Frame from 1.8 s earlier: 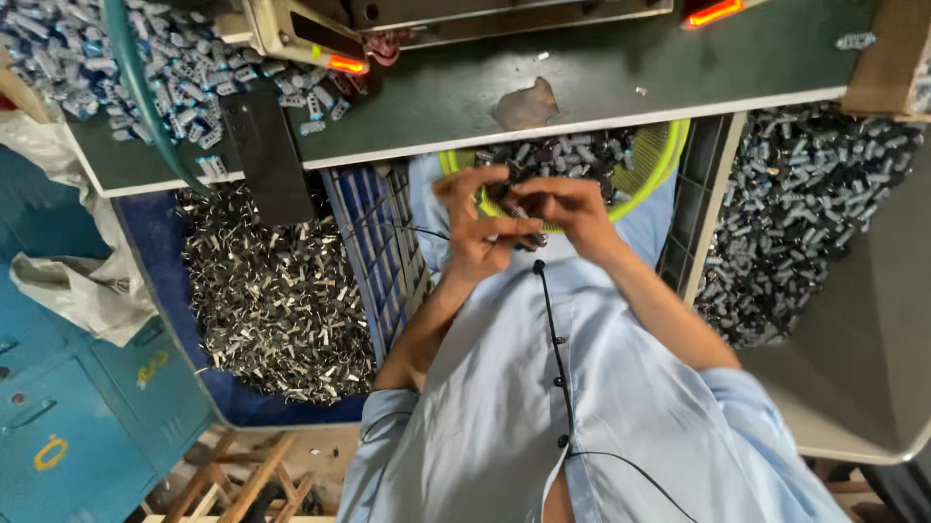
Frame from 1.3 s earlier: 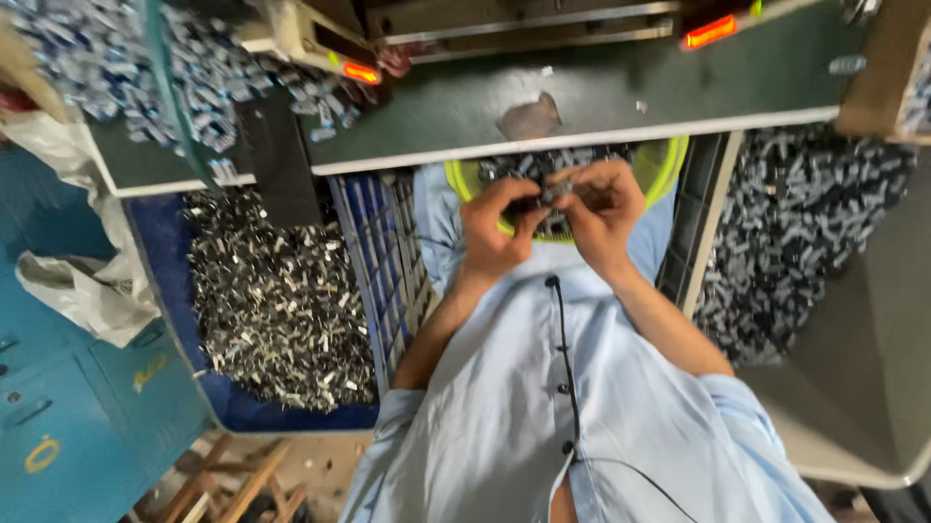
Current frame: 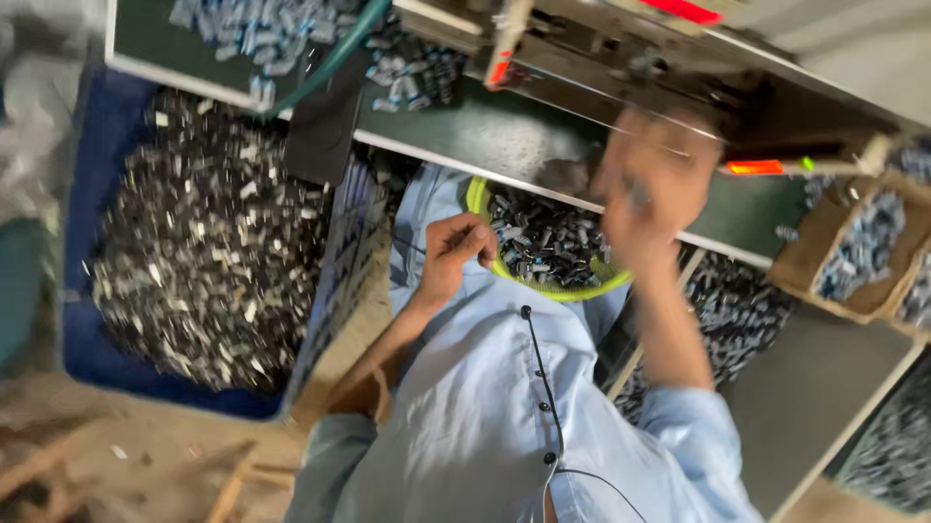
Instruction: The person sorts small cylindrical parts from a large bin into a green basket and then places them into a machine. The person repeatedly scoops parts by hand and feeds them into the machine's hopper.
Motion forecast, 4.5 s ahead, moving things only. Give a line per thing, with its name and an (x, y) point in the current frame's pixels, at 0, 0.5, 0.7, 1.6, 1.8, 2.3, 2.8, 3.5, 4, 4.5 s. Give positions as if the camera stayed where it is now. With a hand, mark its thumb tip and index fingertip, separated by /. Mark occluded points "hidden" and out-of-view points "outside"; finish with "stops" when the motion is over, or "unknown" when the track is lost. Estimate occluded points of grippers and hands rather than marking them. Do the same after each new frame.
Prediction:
small grey and blue cylindrical part: hidden hidden hidden hidden hidden hidden (557, 244) (592, 199) hidden hidden
left hand: (483, 225)/(488, 248) (535, 242)/(530, 232) (534, 241)/(535, 231) (483, 243)/(488, 233) (495, 244)/(494, 230) (528, 257)/(538, 248) (536, 263)/(544, 243) (524, 236)/(532, 229) (477, 213)/(477, 229) (472, 172)/(466, 177)
right hand: (608, 171)/(607, 170) (541, 243)/(558, 229) (549, 241)/(572, 228) (664, 112)/(674, 93) (647, 177)/(647, 174) (582, 253)/(587, 249) (552, 250)/(568, 239) (591, 199)/(615, 192) (586, 81)/(598, 49) (529, 202)/(528, 184)

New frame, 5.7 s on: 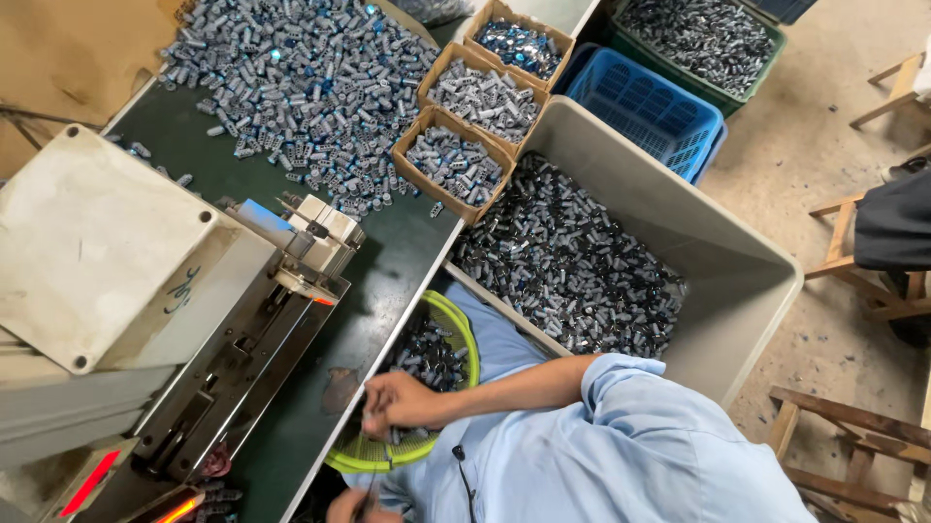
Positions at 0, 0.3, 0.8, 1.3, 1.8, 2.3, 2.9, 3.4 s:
small grey and blue cylindrical part: hidden hidden hidden hidden (391, 431) (378, 438) (355, 395) hidden
left hand: (375, 470)/(355, 465) (389, 462)/(368, 447) (415, 435)/(401, 423) (413, 453)/(404, 447) (385, 443)/(370, 437) (380, 451)/(368, 450) (379, 453)/(372, 448) (368, 489)/(391, 477)
right hand: (362, 431)/(370, 415) (272, 380)/(237, 375) (217, 385)/(177, 371) (378, 445)/(357, 438) (406, 428)/(386, 424) (390, 437)/(380, 427) (356, 404)/(349, 389) (271, 356)/(245, 355)

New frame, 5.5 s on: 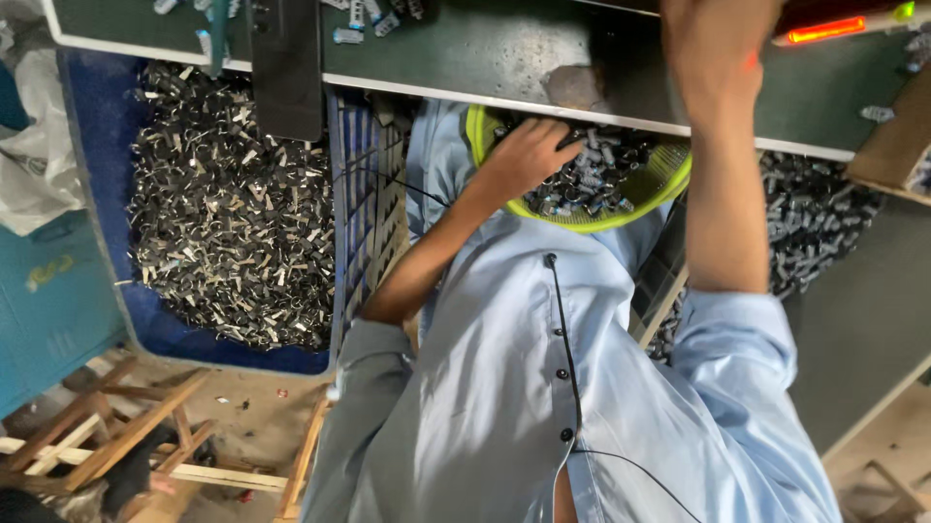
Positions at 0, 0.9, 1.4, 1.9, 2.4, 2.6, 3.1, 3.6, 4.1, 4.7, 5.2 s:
small grey and blue cylindrical part: hidden hidden hidden hidden hidden hidden hidden hidden (594, 187) (588, 181) (602, 69)
left hand: (548, 163)/(572, 147) (547, 182)/(563, 169) (509, 165)/(521, 173) (482, 185)/(515, 191) (560, 177)/(556, 161) (553, 185)/(551, 174) (542, 193)/(540, 181) (600, 204)/(608, 191) (586, 206)/(595, 178) (566, 188)/(582, 182) (515, 169)/(518, 173)
right hand: (687, 7)/outside (573, 173)/(603, 166) unknown

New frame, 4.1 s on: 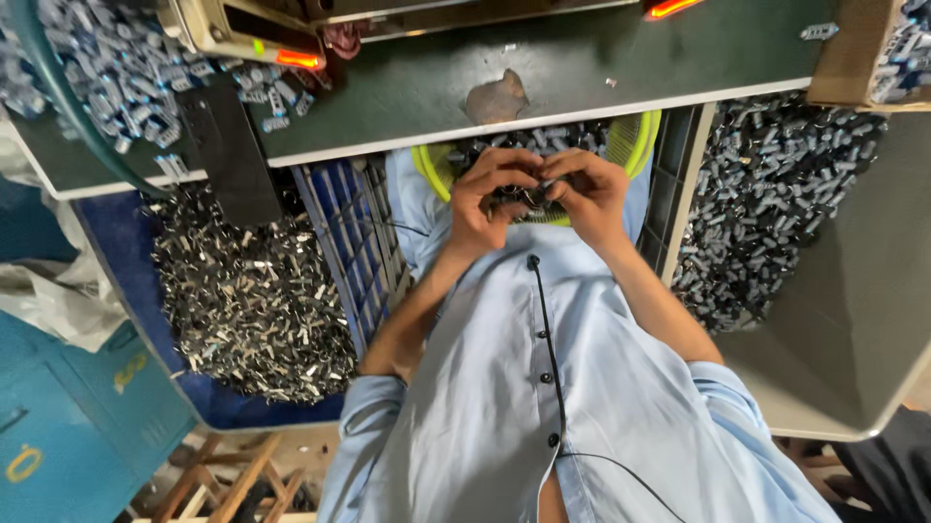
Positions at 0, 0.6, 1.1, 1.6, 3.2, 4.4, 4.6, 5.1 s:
small grey and blue cylindrical part: (545, 186) (537, 183) (508, 79) outside hidden hidden hidden hidden
left hand: (536, 210)/(535, 182) (510, 199)/(519, 192) (465, 190)/(470, 192) (425, 209)/(446, 199) (485, 195)/(480, 185) (467, 205)/(461, 198) (495, 203)/(490, 194) (525, 137)/(533, 120)
right hand: (548, 187)/(551, 177) (534, 189)/(555, 173) outside outside (481, 184)/(494, 169) unknown

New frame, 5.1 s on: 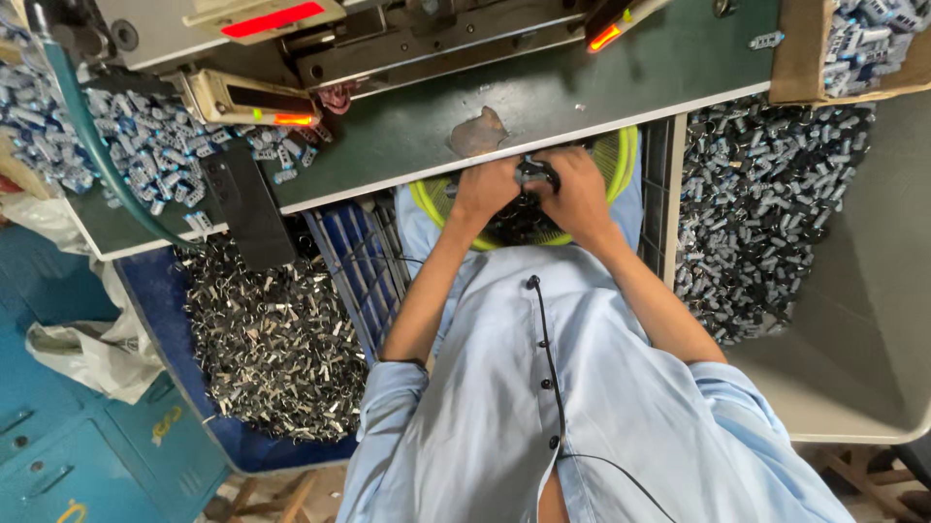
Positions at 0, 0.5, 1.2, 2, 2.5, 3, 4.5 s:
left hand: (517, 164)/(523, 149) (515, 206)/(513, 198) (458, 202)/(472, 208) (485, 207)/(478, 199) (470, 229)/(474, 226) (525, 185)/(507, 158) (465, 218)/(462, 210)
right hand: (534, 181)/(541, 156) (541, 203)/(537, 194) outside (511, 196)/(527, 178) unknown

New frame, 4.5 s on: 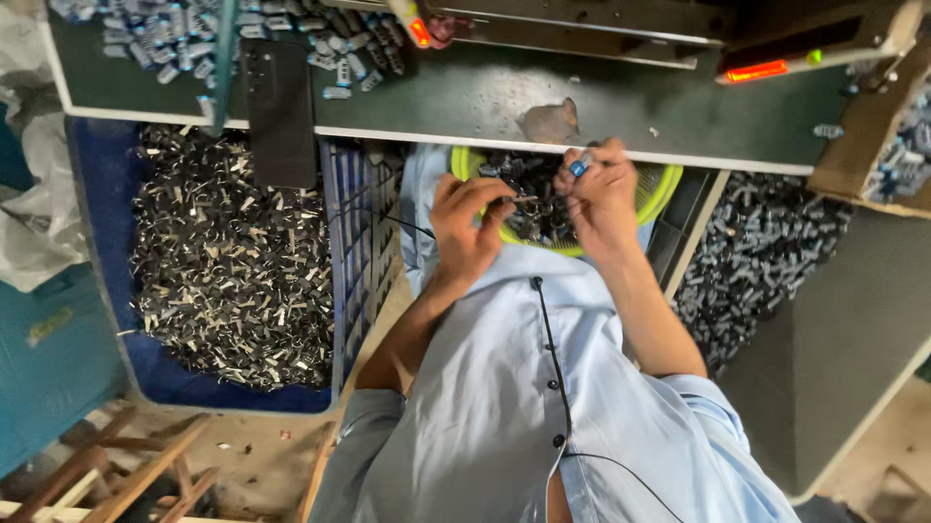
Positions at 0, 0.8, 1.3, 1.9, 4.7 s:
small grey and blue cylindrical part: hidden hidden (549, 183) (631, 114) hidden
left hand: (508, 203)/(508, 194) (500, 200)/(498, 197) (521, 202)/(528, 191) (279, 321)/(280, 324) unknown
right hand: (577, 164)/(600, 154) (519, 186)/(524, 158) (551, 188)/(571, 175) (611, 122)/(644, 93) (587, 210)/(592, 212)

